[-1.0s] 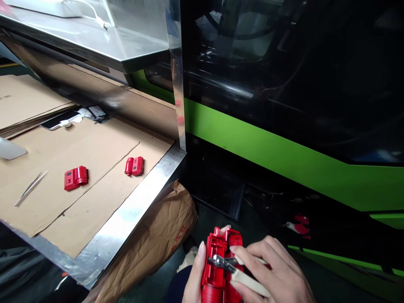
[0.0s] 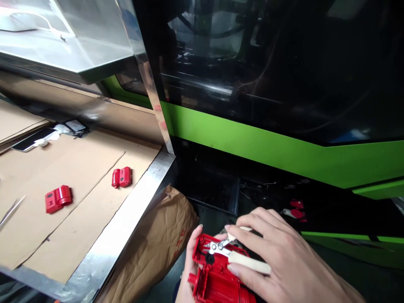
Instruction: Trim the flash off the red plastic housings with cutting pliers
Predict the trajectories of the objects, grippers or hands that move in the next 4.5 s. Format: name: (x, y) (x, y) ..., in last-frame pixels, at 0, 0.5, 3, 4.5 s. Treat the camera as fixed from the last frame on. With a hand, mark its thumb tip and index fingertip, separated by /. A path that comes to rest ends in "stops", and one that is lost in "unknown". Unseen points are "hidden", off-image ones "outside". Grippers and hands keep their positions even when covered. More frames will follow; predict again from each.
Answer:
red plastic housing: (221, 274) (223, 276) (201, 263) outside
cream-handled cutting pliers: (232, 250) (229, 254) (251, 230) outside
left hand: (211, 268)/(199, 232) (210, 265)/(201, 235) (186, 246)/(199, 226) (183, 265)/(200, 269)
right hand: (233, 261)/(229, 234) (229, 266)/(224, 240) (250, 221)/(244, 224) outside

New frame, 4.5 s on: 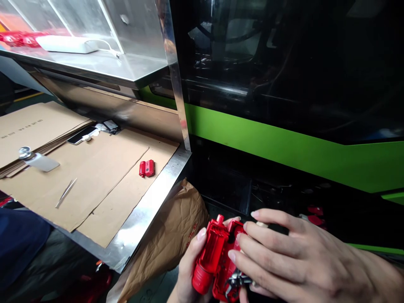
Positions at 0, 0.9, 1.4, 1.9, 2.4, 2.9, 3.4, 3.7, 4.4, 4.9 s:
red plastic housing: (218, 257) (240, 264) (224, 240) (225, 230) (225, 221) (236, 217) (228, 220) (229, 221) (231, 226) (232, 230)
cream-handled cutting pliers: (244, 276) (260, 292) (295, 269) (260, 263) (250, 256) (266, 253) (271, 255) (268, 257) (261, 265) (272, 225)
left hand: (207, 226)/(220, 232) (226, 233)/(248, 238) (204, 228)/(212, 209) unknown
right hand: (254, 279)/(232, 259) outside/(251, 283) (272, 277)/(270, 243) (258, 260)/(255, 264) (249, 249)/(240, 249) (262, 237)/(253, 241) (258, 242)/(253, 245) (256, 248)/(252, 252) (256, 259)/(252, 265) (303, 256)/(304, 267)

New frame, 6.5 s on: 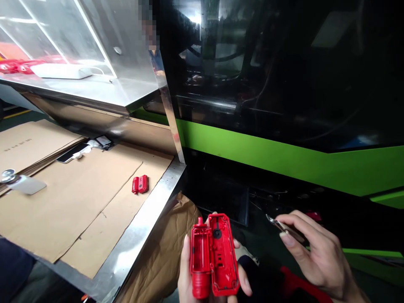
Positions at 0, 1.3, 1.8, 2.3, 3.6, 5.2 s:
red plastic housing: (214, 257) (95, 211) (92, 205) stops
red plastic housing: (140, 184) (140, 184) (142, 182) (194, 225) (202, 234) (211, 230)
cream-handled cutting pliers: (285, 231) hidden hidden (241, 232) (246, 253) (249, 247)
left hand: (189, 233)/(240, 244) (103, 203)/(85, 209) (147, 192)/(149, 175) (190, 219)/(173, 202) (190, 226)/(177, 209) (196, 229)/(186, 213)

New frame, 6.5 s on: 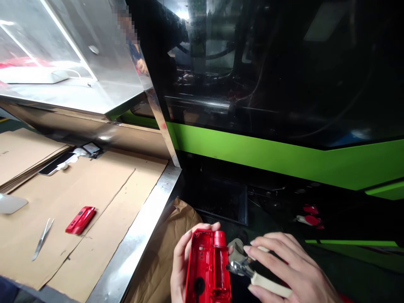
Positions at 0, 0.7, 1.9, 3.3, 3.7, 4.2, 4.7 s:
red plastic housing: (209, 268) (213, 269) (214, 259) (218, 255) (225, 254) (231, 258) (233, 257)
cream-handled cutting pliers: (253, 270) (256, 273) (244, 276) (274, 231) (258, 232) (242, 239) (242, 240)
left hand: (199, 264)/(187, 238) (199, 257)/(194, 235) (181, 271)/(200, 217) (213, 236)/(198, 212) (217, 246)/(193, 216) (215, 262)/(204, 236) (229, 277)/(210, 232)
right hand: (255, 275)/(250, 251) (259, 268)/(253, 257) (245, 272)/(247, 275) (275, 237)/(267, 214) (258, 240)/(252, 218) (243, 245)/(239, 228) (243, 246)/(239, 226)

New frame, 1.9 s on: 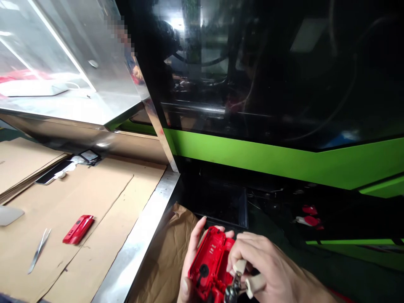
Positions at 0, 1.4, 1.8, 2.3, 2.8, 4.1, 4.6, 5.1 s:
red plastic housing: (212, 264) (216, 260) (223, 258) (228, 262) (230, 261) hidden hidden hidden
cream-handled cutting pliers: (241, 279) (270, 234) (253, 235) (239, 242) (239, 243) (257, 234) (253, 250) (308, 232)
left hand: (179, 277)/(198, 222) (211, 241)/(196, 217) (215, 251)/(191, 222) (213, 267)/(201, 241) (226, 281)/(208, 237) unknown
right hand: (242, 275)/(244, 278) (272, 240)/(263, 217) (254, 243)/(248, 221) (240, 249)/(236, 232) (240, 249)/(236, 230) (246, 247)/(251, 235) (254, 244)/(254, 250) (284, 228)/(285, 233)

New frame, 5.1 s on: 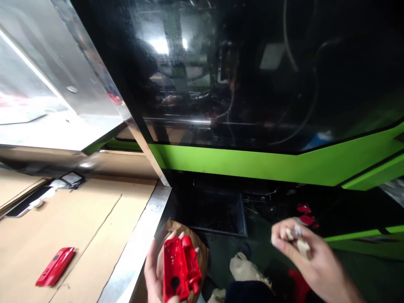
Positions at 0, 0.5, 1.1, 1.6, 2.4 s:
red plastic housing: hidden (204, 276) (206, 297) (208, 299) (216, 285)
cream-handled cutting pliers: (295, 239) (227, 265) (214, 287) (216, 286) (224, 271)
right hand: (273, 237)/(275, 243) (227, 270)/(219, 248) (210, 294)/(202, 267) (212, 294)/(209, 272) (219, 293)/(218, 266)

